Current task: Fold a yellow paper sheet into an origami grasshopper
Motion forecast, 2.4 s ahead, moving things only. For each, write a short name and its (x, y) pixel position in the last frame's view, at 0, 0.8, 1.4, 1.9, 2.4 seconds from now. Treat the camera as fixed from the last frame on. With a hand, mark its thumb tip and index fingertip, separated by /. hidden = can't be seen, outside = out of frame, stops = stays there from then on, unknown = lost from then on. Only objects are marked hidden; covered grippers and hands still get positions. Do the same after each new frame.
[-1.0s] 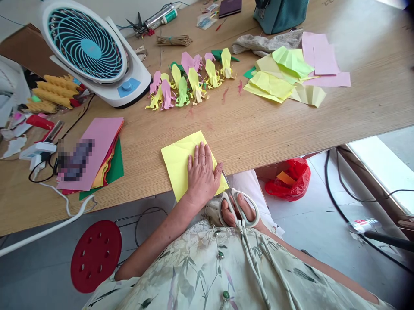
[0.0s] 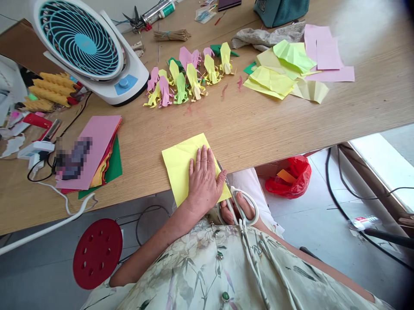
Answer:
creased yellow paper sheet: (193, 171) (196, 174) (198, 177) (198, 178) (198, 181)
right hand: (239, 192)/(226, 209) (239, 193)/(226, 210) (241, 195)/(228, 211) (239, 191)/(229, 220) (239, 192)/(231, 222)

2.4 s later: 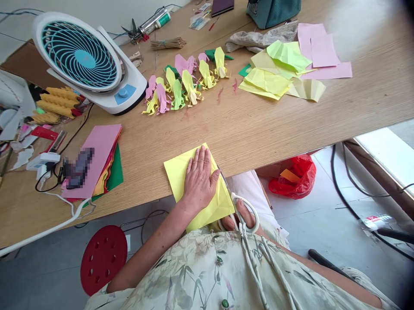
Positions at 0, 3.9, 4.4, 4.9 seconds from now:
white-handled scissors: (235, 200) hidden (233, 188) (319, 74)
creased yellow paper sheet: (197, 187) hidden (201, 198) (202, 198)

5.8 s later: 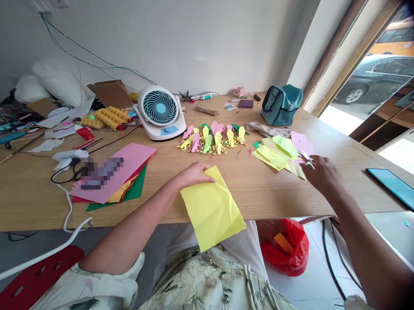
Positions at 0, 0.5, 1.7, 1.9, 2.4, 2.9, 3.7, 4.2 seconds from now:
creased yellow paper sheet: (212, 208) (211, 182) (212, 166) (214, 167) (201, 164) (205, 159) (204, 160) (207, 161)
creased yellow paper sheet: hidden hidden (218, 168) (220, 171) (226, 167) (263, 151) (258, 154) (260, 154)
left hand: (217, 182)/(215, 180) (207, 156)/(206, 158) (203, 159)/(205, 160) (205, 160)/(207, 163) (197, 155)/(200, 159) (193, 152)/(194, 155) (192, 152)/(194, 156) (195, 154)/(195, 157)
right hand: (299, 161)/(305, 156) (223, 175)/(231, 179) (226, 159)/(227, 160) (228, 157)/(231, 162) (235, 154)/(242, 162) (273, 146)/(274, 153) (271, 146)/(271, 140) (285, 145)/(285, 142)

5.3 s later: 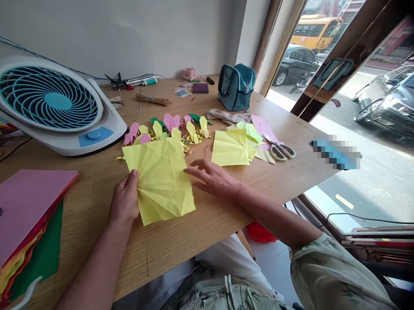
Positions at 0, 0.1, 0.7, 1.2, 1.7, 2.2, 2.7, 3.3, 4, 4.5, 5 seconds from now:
creased yellow paper sheet: (160, 179) (166, 181) (172, 198) (182, 176) (173, 164) (178, 214) (172, 211) (167, 207) (166, 208) (166, 205) (167, 200)
left hand: (141, 168)/(145, 171) (144, 169)/(147, 171) (159, 177)/(161, 185) (164, 191)/(168, 177) (153, 178)/(152, 171) (135, 237)/(156, 229) (198, 246)/(195, 219) (174, 225)/(179, 232) (146, 243)/(152, 238) (181, 209)/(177, 212) (175, 202)/(169, 210)
right hand: (196, 181)/(186, 171) (195, 182)/(182, 178) (204, 173)/(192, 169) (213, 161)/(202, 157) (212, 158)/(207, 153) (213, 197)/(200, 195) (209, 210)/(197, 212) (207, 198)/(205, 203) (208, 199)/(209, 202) (207, 196)/(208, 199) (208, 195)/(210, 197)

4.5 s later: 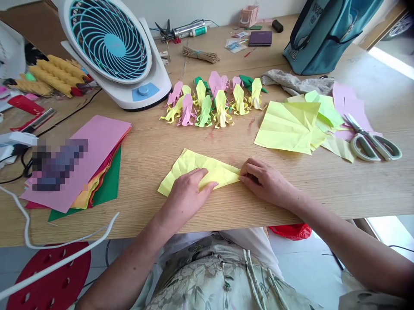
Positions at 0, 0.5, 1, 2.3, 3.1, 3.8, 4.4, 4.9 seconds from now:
left hand: (212, 182)/(207, 183) (207, 173)/(200, 179) (209, 182)/(201, 187) (202, 169)/(201, 173) (202, 172)/(200, 173) (202, 172)/(200, 172) (203, 172)/(206, 170) (226, 182)/(214, 173)
right hand: (242, 177)/(243, 180) (244, 176)/(246, 179) (243, 182)/(244, 185) (241, 182)/(246, 185) (245, 184)/(248, 188) (244, 181)/(250, 187) (243, 181)/(250, 187) (255, 182)/(256, 185)

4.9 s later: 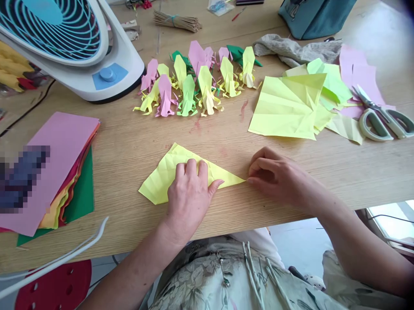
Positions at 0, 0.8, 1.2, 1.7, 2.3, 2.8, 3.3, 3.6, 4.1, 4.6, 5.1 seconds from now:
left hand: (219, 180)/(204, 171) (222, 190)/(216, 161) (223, 191)/(218, 164) (221, 189)/(216, 163) (221, 190)/(213, 163) (222, 190)/(212, 163) (221, 190)/(212, 163) (221, 190)/(212, 163) (244, 223)/(239, 181) (245, 237)/(238, 184) (243, 232)/(238, 182)
right hand: (252, 179)/(253, 182) (249, 203)/(238, 185) (249, 204)/(241, 182) (248, 203)/(241, 182) (246, 204)/(239, 182) stops

